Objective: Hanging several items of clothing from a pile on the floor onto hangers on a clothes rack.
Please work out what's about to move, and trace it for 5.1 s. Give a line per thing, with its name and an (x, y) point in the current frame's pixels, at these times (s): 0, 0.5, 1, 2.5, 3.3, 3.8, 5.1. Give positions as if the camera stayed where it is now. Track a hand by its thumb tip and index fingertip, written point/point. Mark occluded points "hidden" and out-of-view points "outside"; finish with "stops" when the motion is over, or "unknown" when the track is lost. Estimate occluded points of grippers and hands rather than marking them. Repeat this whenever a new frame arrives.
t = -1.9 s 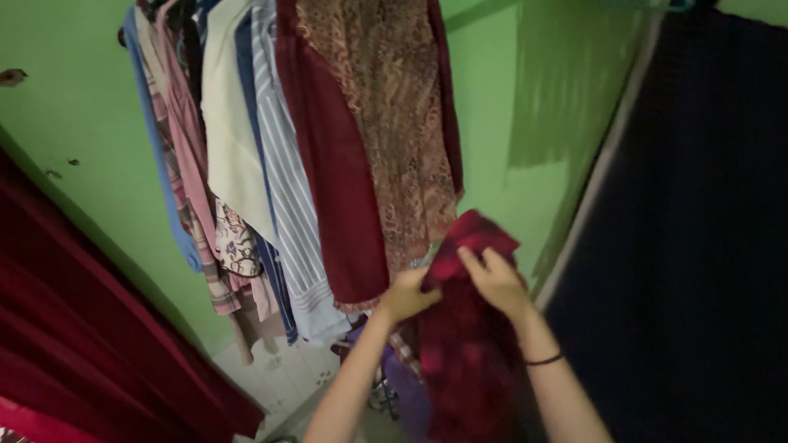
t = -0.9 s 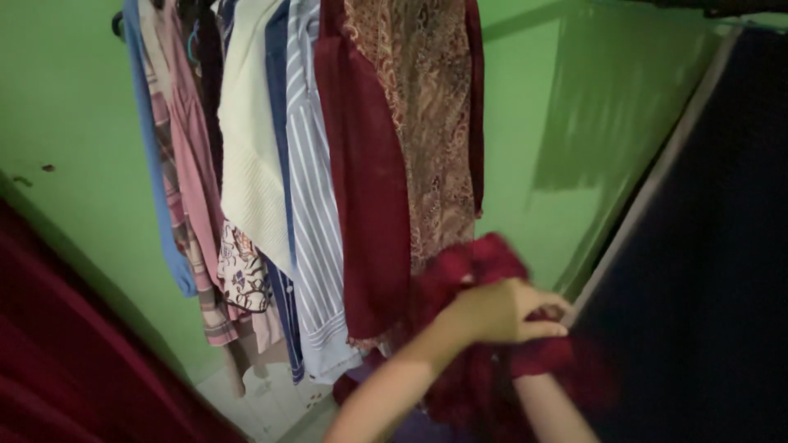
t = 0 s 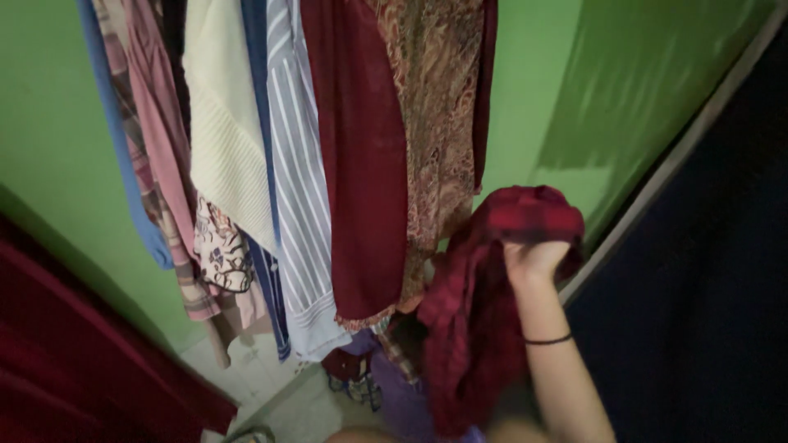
red and black plaid shirt: (486, 302) (513, 292) (512, 305) (509, 176) (473, 167) (469, 203) (485, 240)
teal wire hanger: hidden hidden hidden outside outside (645, 125) (562, 231)
left hand: (550, 400)/(516, 369) (446, 234)/(443, 220) (516, 203)/(497, 195) (573, 66)/(576, 54) (475, 69)/(490, 53) (504, 122)/(522, 114) (557, 169)/(555, 178)
right hand: (565, 211)/(546, 203) (580, 227)/(576, 204) (567, 307)/(551, 280) outside outside (665, 71)/(674, 74) (520, 266)/(513, 244)

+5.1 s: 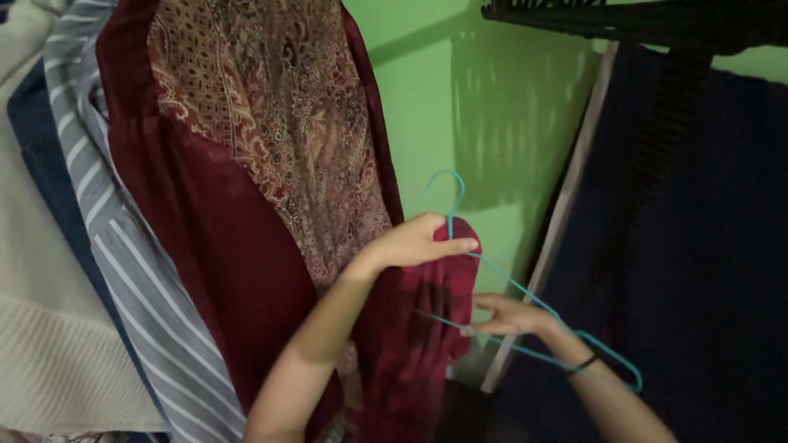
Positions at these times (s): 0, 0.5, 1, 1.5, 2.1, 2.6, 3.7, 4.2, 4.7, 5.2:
red and black plaid shirt: (416, 338) (474, 317) (478, 318) (534, 318) (518, 309) (524, 317) (520, 159) (509, 147) (521, 153) (538, 164)
teal wire hanger: (492, 295) (423, 248) (465, 242) (537, 225) (593, 209) (569, 224) outside outside outside outside
left hand: (469, 247)/(470, 251) (422, 232)/(418, 217) (445, 222)/(464, 197) (442, 228)/(446, 205) (405, 213)/(407, 221) (416, 204)/(424, 185) outside (463, 37)/(437, 12) outside outside
right hand: (464, 333)/(452, 307) (524, 236)/(519, 233) (498, 244)/(501, 218) (575, 217)/(581, 216) (629, 209)/(637, 211) (627, 207)/(635, 214) outside outside outside outside

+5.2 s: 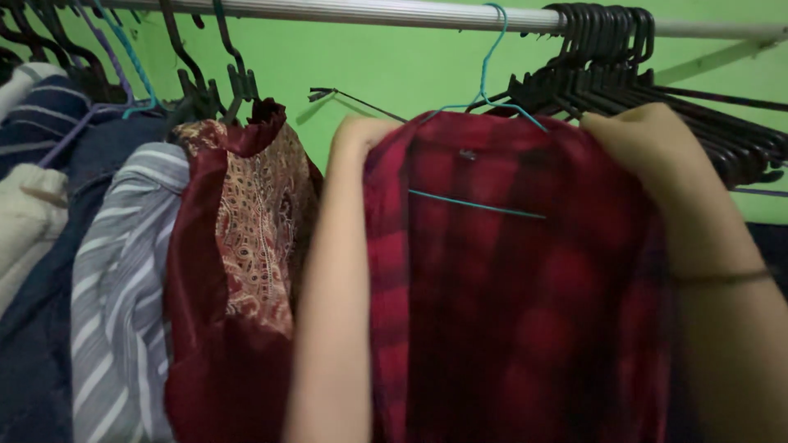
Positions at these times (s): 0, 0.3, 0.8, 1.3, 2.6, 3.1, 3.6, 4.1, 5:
red and black plaid shirt: (511, 289) (496, 297) (490, 296) (503, 292) (482, 288) (489, 290) (488, 294) (481, 291) (480, 297)
left hand: (422, 123)/(418, 139) (403, 185)/(400, 197) (413, 223)/(396, 222) (420, 236)/(413, 227) (426, 247)/(421, 228) (433, 241)/(427, 224) (439, 243)/(436, 230) (411, 220)/(412, 218) (425, 206)/(421, 194)
right hand: (592, 123)/(605, 139) (557, 195)/(593, 177) (530, 260)/(538, 248) (484, 247)/(496, 227) (444, 243)/(448, 235) (443, 249)/(455, 233) (457, 246)/(459, 238) (464, 236)/(477, 221) (436, 193)/(446, 193)

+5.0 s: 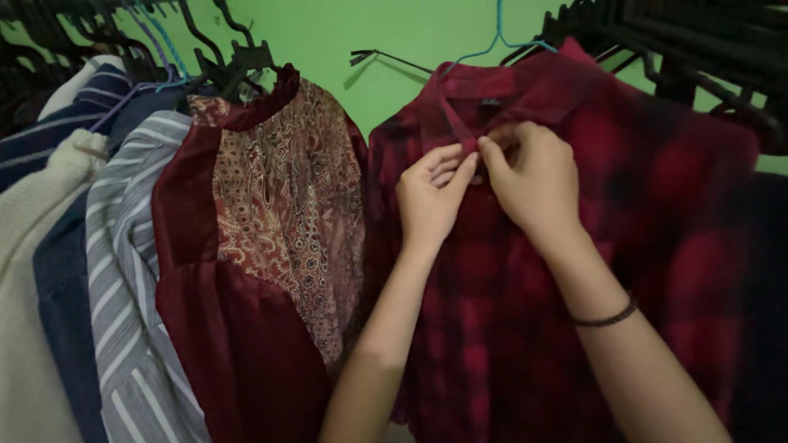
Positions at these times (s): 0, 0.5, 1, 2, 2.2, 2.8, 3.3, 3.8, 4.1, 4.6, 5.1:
red and black plaid shirt: (536, 258) (528, 257) (527, 257) (531, 256) (531, 253) (528, 258) (534, 251) (523, 257) (527, 255) (538, 258) (520, 255)
left hand: (472, 156)/(468, 142) (473, 160)/(472, 143) (468, 154)/(477, 157) (468, 155)/(476, 154) (462, 156)/(473, 161) (464, 149)/(474, 159) (461, 151)/(471, 152) (455, 151)/(461, 155) (463, 149)/(460, 147) (465, 147)/(470, 152) (462, 148)/(467, 149)
right hand: (486, 138)/(497, 139) (485, 135)/(492, 138) (486, 140)/(491, 144) (488, 142)/(483, 146) (487, 150)/(498, 157) (479, 150)/(482, 160) (476, 142)/(487, 147) (478, 153)/(483, 148) (488, 152)/(492, 146) (489, 148)/(492, 145) (475, 160)/(493, 159)

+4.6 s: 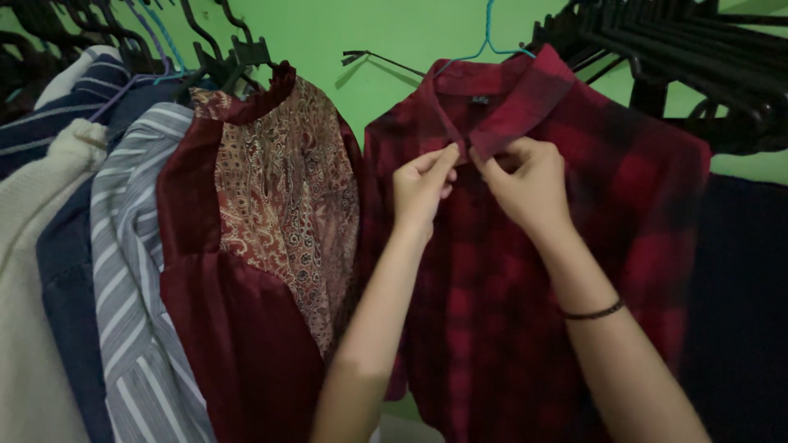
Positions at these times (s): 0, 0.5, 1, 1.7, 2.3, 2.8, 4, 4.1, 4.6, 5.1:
red and black plaid shirt: (523, 258) (506, 255) (513, 253) (527, 250) (530, 253) (517, 255) (481, 218) (491, 214) (528, 219) (519, 229)
left hand: (454, 150)/(460, 155) (452, 151)/(457, 153) (453, 148)/(463, 152) (466, 135)/(468, 134) (460, 132)/(464, 134) (453, 148)/(448, 135) (318, 92)/(326, 99) (308, 89)/(320, 97) (379, 101)/(383, 97) (381, 98)/(378, 99)
right hand: (477, 152)/(480, 149) (463, 163)/(480, 163) (463, 162)/(479, 163) (479, 137)/(489, 130) (477, 135)/(487, 132) (470, 154)/(475, 155) (661, 99)/(653, 111) (666, 102)/(655, 116) (750, 119)/(722, 115) (734, 118)/(661, 142)

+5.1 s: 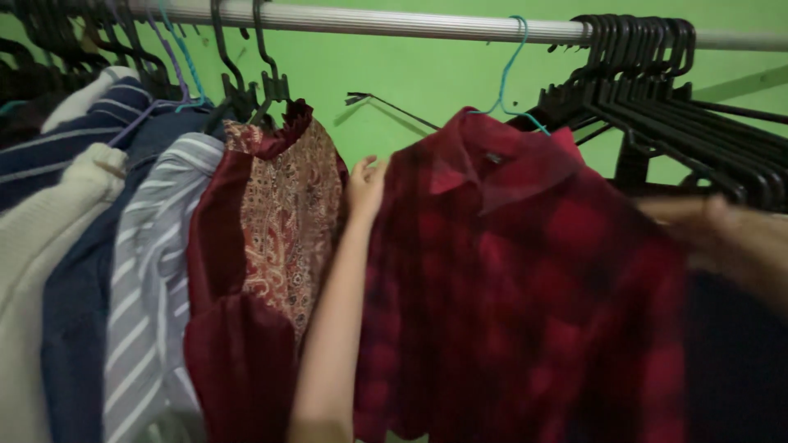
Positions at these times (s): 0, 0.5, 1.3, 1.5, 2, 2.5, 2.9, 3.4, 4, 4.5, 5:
red and black plaid shirt: (511, 289) (467, 293) (297, 318) (300, 331) (315, 323) (326, 310) (254, 292) (254, 278) (261, 261) (303, 225) (303, 225)
teal wire hanger: (501, 111) (471, 101) (261, 107) (266, 113) (242, 108) (242, 108) (242, 108) (242, 108) (242, 108) (242, 108) hidden
left hand: (382, 158)/(378, 158) (472, 109)/(448, 109) (250, 132)/(248, 119) (248, 147)/(247, 127) (426, 356)/(418, 337) (216, 243)/(172, 216) (99, 167)/(90, 163) (66, 175)/(59, 183) (79, 172)/(71, 173) (310, 276)/(300, 235) (486, 425)/(478, 394)
right hand: (688, 207)/(630, 219) (496, 118)/(471, 106) (266, 127)/(273, 105) (264, 152)/(274, 119) (464, 291)/(446, 273) (409, 289)/(394, 293) (342, 196)/(342, 197) (391, 228)/(377, 234) (387, 252)/(391, 245) (356, 296)/(363, 276) (533, 442)/(538, 420)

